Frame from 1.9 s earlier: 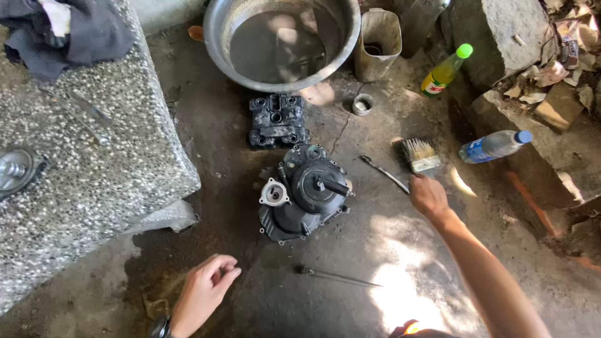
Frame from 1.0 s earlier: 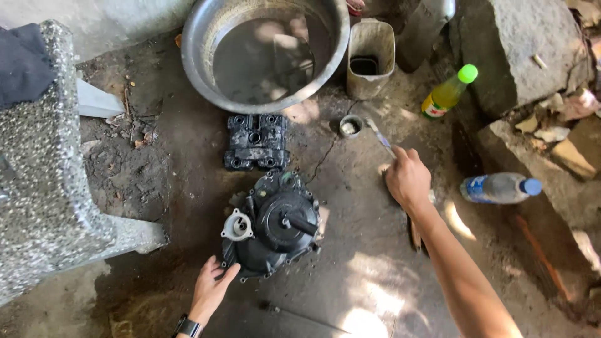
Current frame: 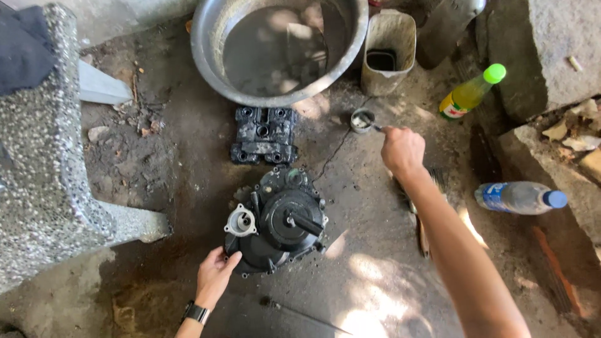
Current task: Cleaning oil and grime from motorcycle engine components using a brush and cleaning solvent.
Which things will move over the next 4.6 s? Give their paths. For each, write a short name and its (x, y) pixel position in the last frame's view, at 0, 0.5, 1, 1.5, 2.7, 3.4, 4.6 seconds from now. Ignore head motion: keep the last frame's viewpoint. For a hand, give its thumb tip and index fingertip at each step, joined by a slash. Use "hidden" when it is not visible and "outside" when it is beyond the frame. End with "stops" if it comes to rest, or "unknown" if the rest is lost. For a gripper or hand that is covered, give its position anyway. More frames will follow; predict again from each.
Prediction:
toothbrush: (374, 126) (326, 234) (321, 228) (332, 239) (319, 235) (325, 246) (352, 129)
black engine clutch cover: (278, 222) (275, 224) (276, 223) (274, 225) (279, 226) (268, 225) (262, 228)
left hand: (237, 255)/(226, 248) (242, 255)/(226, 252) (242, 256)/(226, 256) (242, 256)/(225, 259) (245, 258)/(223, 254) (235, 254)/(213, 242) (226, 257)/(204, 241)
right hand: (391, 138)/(383, 132) (348, 252)/(343, 240) (345, 244)/(337, 234) (353, 258)/(347, 248) (338, 257)/(337, 244) (338, 269)/(334, 259) (365, 132)/(367, 133)

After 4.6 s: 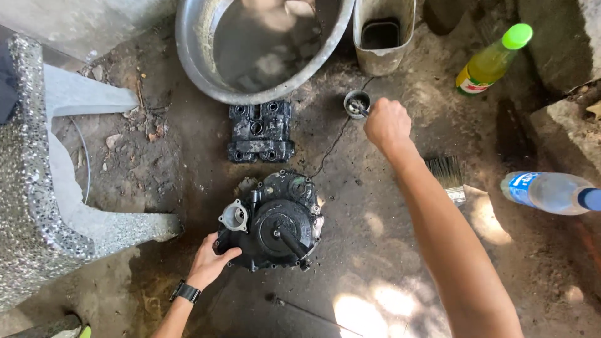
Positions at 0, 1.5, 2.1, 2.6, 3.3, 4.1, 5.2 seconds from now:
toothbrush: (361, 110) (339, 226) (313, 207) (335, 222) (329, 225) (331, 224) (369, 112)
right hand: (376, 113)/(379, 112) (363, 238)/(353, 234) (329, 218)/(326, 212) (354, 237)/(347, 234) (338, 240)/(333, 238) (342, 240)/(338, 234) (379, 123)/(381, 121)

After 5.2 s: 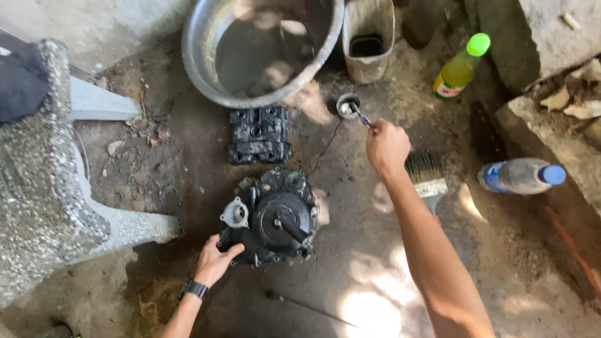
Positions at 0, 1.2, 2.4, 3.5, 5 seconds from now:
toothbrush: (362, 116) hidden (324, 235) (327, 243) (326, 231)
right hand: (371, 126)/(373, 124) (381, 155)/(382, 160) (341, 249)/(340, 247) (343, 260)/(341, 255) (338, 250)/(339, 247)

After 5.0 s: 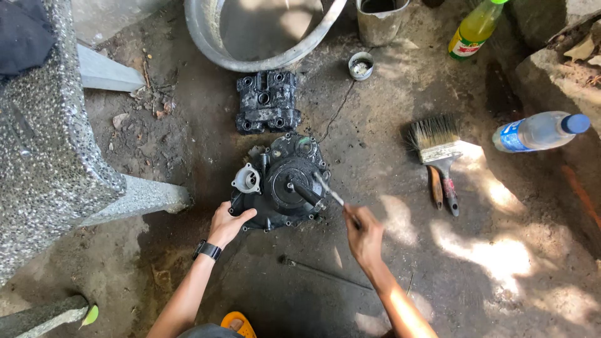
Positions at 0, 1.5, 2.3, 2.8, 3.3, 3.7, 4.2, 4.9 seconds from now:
toothbrush: (334, 195) (315, 176) (389, 93) (375, 68) (386, 88) (389, 86) (397, 80) (302, 187)
black engine clutch cover: (281, 182) (290, 185) (294, 184) (297, 186) (295, 185) (295, 182) (293, 179) (295, 174)
small metal cup: (361, 66) (361, 66) (361, 66) (362, 62) (367, 89) (370, 77) stops
left hand: (254, 212)/(242, 206) (264, 212)/(238, 202) (267, 210)/(251, 205) (271, 211)/(246, 204) (269, 209)/(247, 202) (270, 207)/(246, 200) (267, 205)/(250, 199) (272, 201)/(250, 195)
right hand: (347, 214)/(348, 211) (338, 190)/(336, 186) (405, 111)/(406, 103) (390, 65)/(392, 65) (401, 82)/(394, 85) (406, 85)/(403, 89) (416, 87)/(413, 83) (322, 208)/(317, 199)

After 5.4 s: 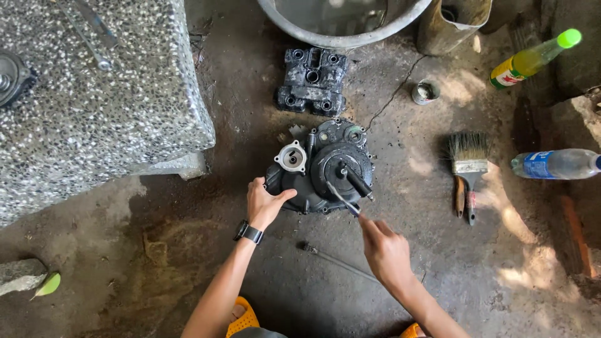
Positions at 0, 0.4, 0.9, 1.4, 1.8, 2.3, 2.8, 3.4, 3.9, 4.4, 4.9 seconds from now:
toothbrush: (346, 202) (344, 199) (346, 172) (337, 191) (336, 194) (325, 180) (337, 198) (340, 183) (378, 199) (406, 189) (437, 142)
left hand: (294, 192)/(265, 181) (294, 192)/(265, 180) (295, 193)/(265, 180) (295, 193)/(265, 179) (294, 193)/(264, 180) (295, 194)/(265, 180) (295, 192)/(266, 180) (295, 191)/(267, 180) (288, 192)/(256, 181) (243, 195)/(260, 189) (264, 215)/(253, 208)
right hand: (363, 228)/(360, 217) (363, 226)/(360, 213) (359, 203)/(361, 190) (355, 222)/(353, 208) (351, 222)/(349, 206) (344, 205)/(341, 194) (356, 224)/(353, 210) (353, 211)/(352, 196) (396, 226)/(395, 211) (420, 217)/(422, 206) (444, 165)/(447, 167)

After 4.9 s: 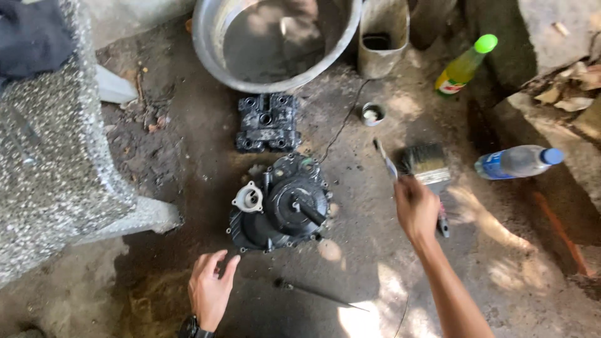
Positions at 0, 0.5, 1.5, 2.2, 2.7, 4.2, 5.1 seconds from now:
toothbrush: (388, 161) (374, 112) (321, 228) (317, 233) (316, 233) (330, 237) (319, 224)
left hand: (234, 260)/(224, 254) (240, 249)/(230, 249) (220, 313)/(216, 280) (264, 335)/(263, 303) (315, 316)/(323, 282) (290, 275)/(294, 260) (293, 276)/(298, 264)
right hand: (398, 183)/(402, 184) (388, 116)/(385, 117) (344, 250)/(342, 243) (339, 249)/(336, 246) (336, 256)/(335, 248) (349, 260)/(350, 253) (340, 245)/(340, 240)

